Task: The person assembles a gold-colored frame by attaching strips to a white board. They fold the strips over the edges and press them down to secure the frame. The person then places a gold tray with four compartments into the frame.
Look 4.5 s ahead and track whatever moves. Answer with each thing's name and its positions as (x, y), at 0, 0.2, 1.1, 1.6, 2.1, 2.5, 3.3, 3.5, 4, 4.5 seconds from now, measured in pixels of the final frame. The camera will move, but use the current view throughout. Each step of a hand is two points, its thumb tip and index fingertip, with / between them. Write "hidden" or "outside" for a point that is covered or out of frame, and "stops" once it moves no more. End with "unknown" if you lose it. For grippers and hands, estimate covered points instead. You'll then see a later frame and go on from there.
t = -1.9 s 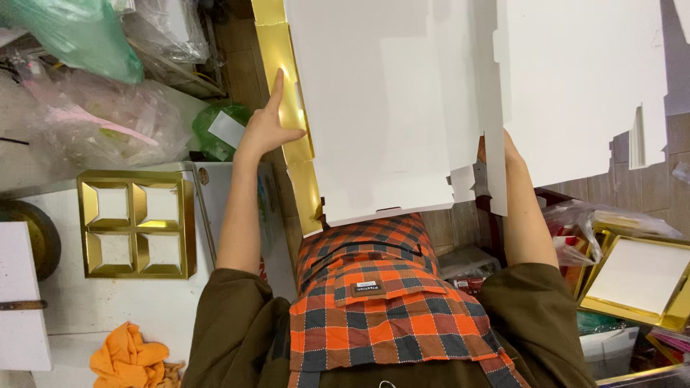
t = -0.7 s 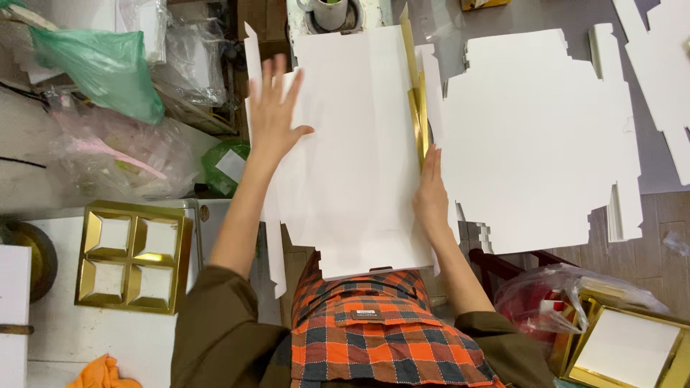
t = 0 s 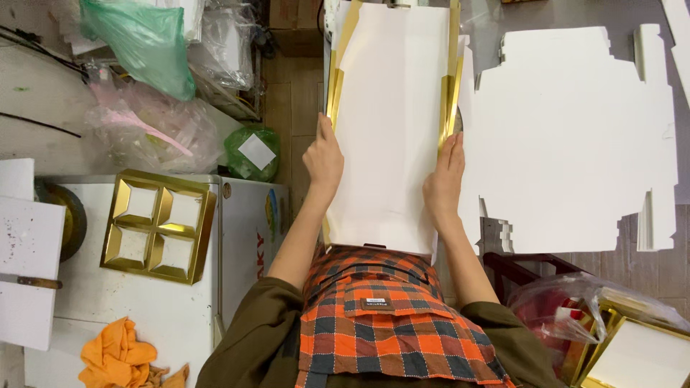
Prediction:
gold and white cardboard box: (390, 121) (392, 114) (389, 127) (389, 115) (395, 110) (395, 105) (391, 110) (392, 110) (390, 111) (387, 116)
left hand: (328, 136)/(322, 118) (338, 132)/(336, 123) (291, 201)/(321, 183) (299, 176)/(304, 168) (315, 155)/(310, 142) (359, 155)/(376, 134) (360, 169)/(394, 151) (358, 171)/(394, 159) (343, 179)/(340, 176) (333, 194)/(328, 194)
right hand: (441, 171)/(452, 134) (435, 165)/(433, 148) (456, 241)/(441, 202) (469, 206)/(452, 183) (477, 164)/(479, 167) (416, 156)/(414, 147) (408, 165)/(412, 164) (411, 168)/(414, 168) (398, 172)/(398, 169) (401, 175)/(402, 172)

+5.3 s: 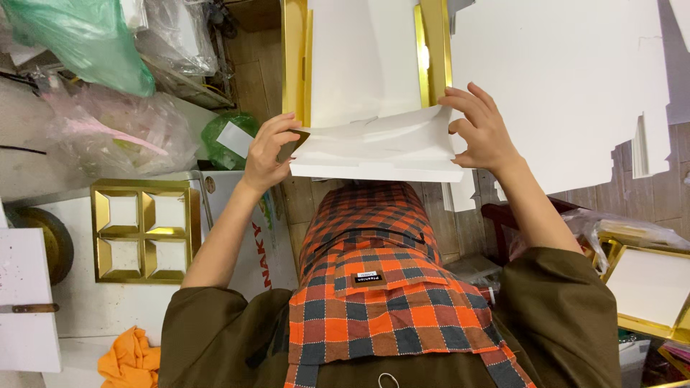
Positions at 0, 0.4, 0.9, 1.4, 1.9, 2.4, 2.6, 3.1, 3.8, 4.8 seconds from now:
gold and white cardboard box: (364, 70) (363, 69) (363, 68) (324, 104) (315, 124) (313, 129) (313, 128) (307, 136) (306, 133) (346, 121)
left hand: (304, 151)/(295, 135) (316, 154)/(301, 132) (325, 147)/(308, 120) (401, 176)/(403, 125) (407, 83)/(395, 93) (418, 96)/(412, 73) (420, 114)/(412, 86) (393, 98)/(395, 86) (377, 90)/(363, 60) (302, 11)/(305, 5)
right hand: (443, 148)/(456, 132) (429, 138)/(450, 120) (434, 123)/(442, 127) (423, 77)/(435, 53) (423, 72)/(418, 51) (424, 79)/(422, 57) (427, 79)/(424, 59) (392, 85)/(397, 57) (384, 97)/(393, 58) (410, 54)/(414, 33)

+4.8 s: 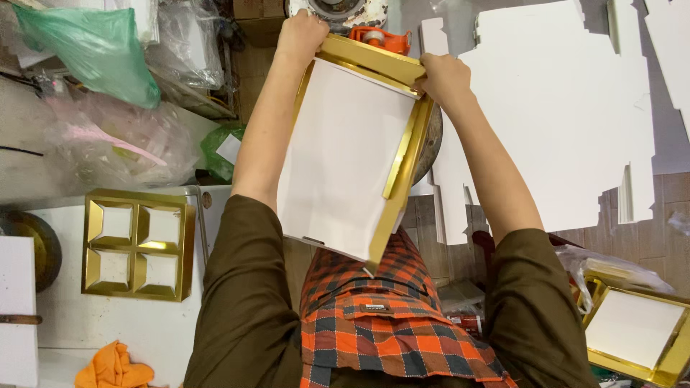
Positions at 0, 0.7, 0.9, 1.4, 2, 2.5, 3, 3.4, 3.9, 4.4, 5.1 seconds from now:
gold and white cardboard box: (350, 145) (362, 156) (367, 160) (362, 159) (368, 162) (365, 163) (364, 152) (371, 148) (371, 147) (375, 141) (372, 125)
left hand: (315, 37)/(318, 32) (306, 68)/(312, 60) (308, 70)/(311, 66) (308, 69)/(314, 58) (313, 73)/(323, 59) (314, 68)/(317, 64) (297, 62)/(302, 53) (321, 60)/(324, 55) (298, 175)/(322, 163) (299, 213)/(308, 195) (338, 160)/(343, 149)
right hand: (417, 89)/(423, 69) (429, 85)/(427, 69) (432, 81)/(435, 76) (428, 71)/(429, 69) (431, 81)/(428, 74) (418, 85)/(422, 73) (423, 63)/(410, 42) (400, 60)/(403, 49) (458, 140)/(428, 131) (431, 185)/(440, 180) (394, 168)/(397, 163)

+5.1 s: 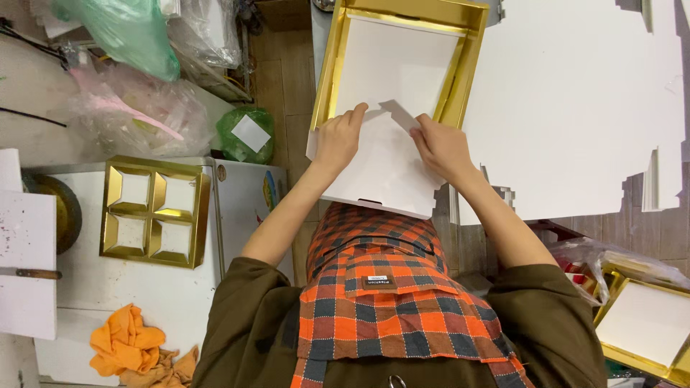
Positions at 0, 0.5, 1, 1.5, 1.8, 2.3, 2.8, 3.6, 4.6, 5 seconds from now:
left hand: (357, 122)/(364, 109) (368, 131)/(370, 128) (364, 137)/(373, 130) (366, 135)/(383, 128) (378, 131)/(381, 119) (326, 161)/(311, 159) (327, 165)/(328, 165) (327, 168)/(324, 165) (300, 148)/(298, 136) (305, 154)/(302, 142)
right hand: (413, 131)/(417, 127) (408, 131)/(417, 130) (409, 137)/(414, 130) (401, 136)/(405, 131) (402, 134)/(406, 129) (402, 139)/(399, 131) (402, 142)/(396, 135) (403, 141)/(395, 133) (444, 171)/(470, 167) (457, 167)/(459, 153)

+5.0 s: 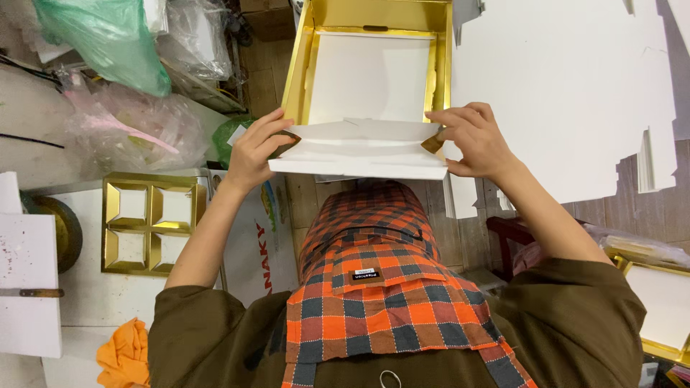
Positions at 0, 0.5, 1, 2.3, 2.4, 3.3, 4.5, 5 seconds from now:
gold and white cardboard box: (370, 84) (381, 78) (369, 80) (347, 107) (347, 107) (349, 110) (383, 125) (383, 130)
left hand: (293, 152)/(289, 139) (345, 161)/(340, 138) (398, 160)/(394, 138) (401, 70)/(398, 55) (399, 69)/(401, 60) (395, 47)/(402, 21) (336, 55)/(342, 45) (328, 68)/(338, 45)
right hand: (444, 153)/(444, 138) (455, 130)/(460, 124) (438, 94)/(460, 76) (404, 84)/(418, 52) (402, 85)/(419, 51) (410, 85)/(408, 41) (452, 61)/(450, 61) (450, 62)/(446, 63)

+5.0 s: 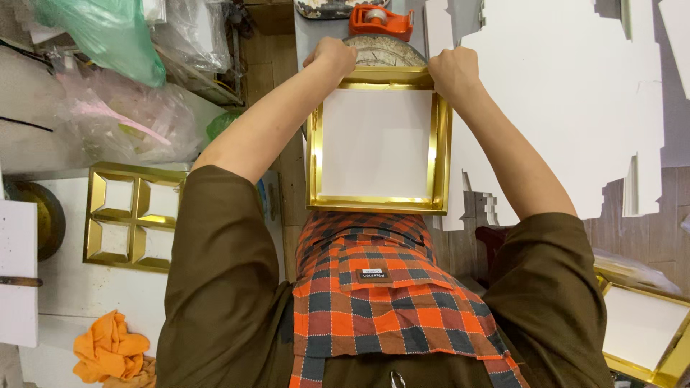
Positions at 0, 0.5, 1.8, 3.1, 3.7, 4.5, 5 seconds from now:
gold and white cardboard box: (377, 140) (370, 139) (373, 150) (368, 85) (365, 96) (361, 105) (335, 123)
gold four-compartment tray: (136, 218) (136, 218) (136, 218) (136, 218) (136, 218) (111, 239) (161, 145)
left hand: (325, 73)/(337, 50) (322, 75)/(338, 49) (329, 79)/(343, 62) (305, 76)/(274, 53) (298, 95)/(279, 84) (169, 271)/(149, 278) (178, 229)/(166, 227)
right hand: (448, 77)/(444, 77) (446, 75)/(443, 75) (442, 94)/(433, 82) (434, 102)/(450, 80) (425, 90)/(432, 48) (410, 109)/(423, 81) (349, 172)/(359, 107)

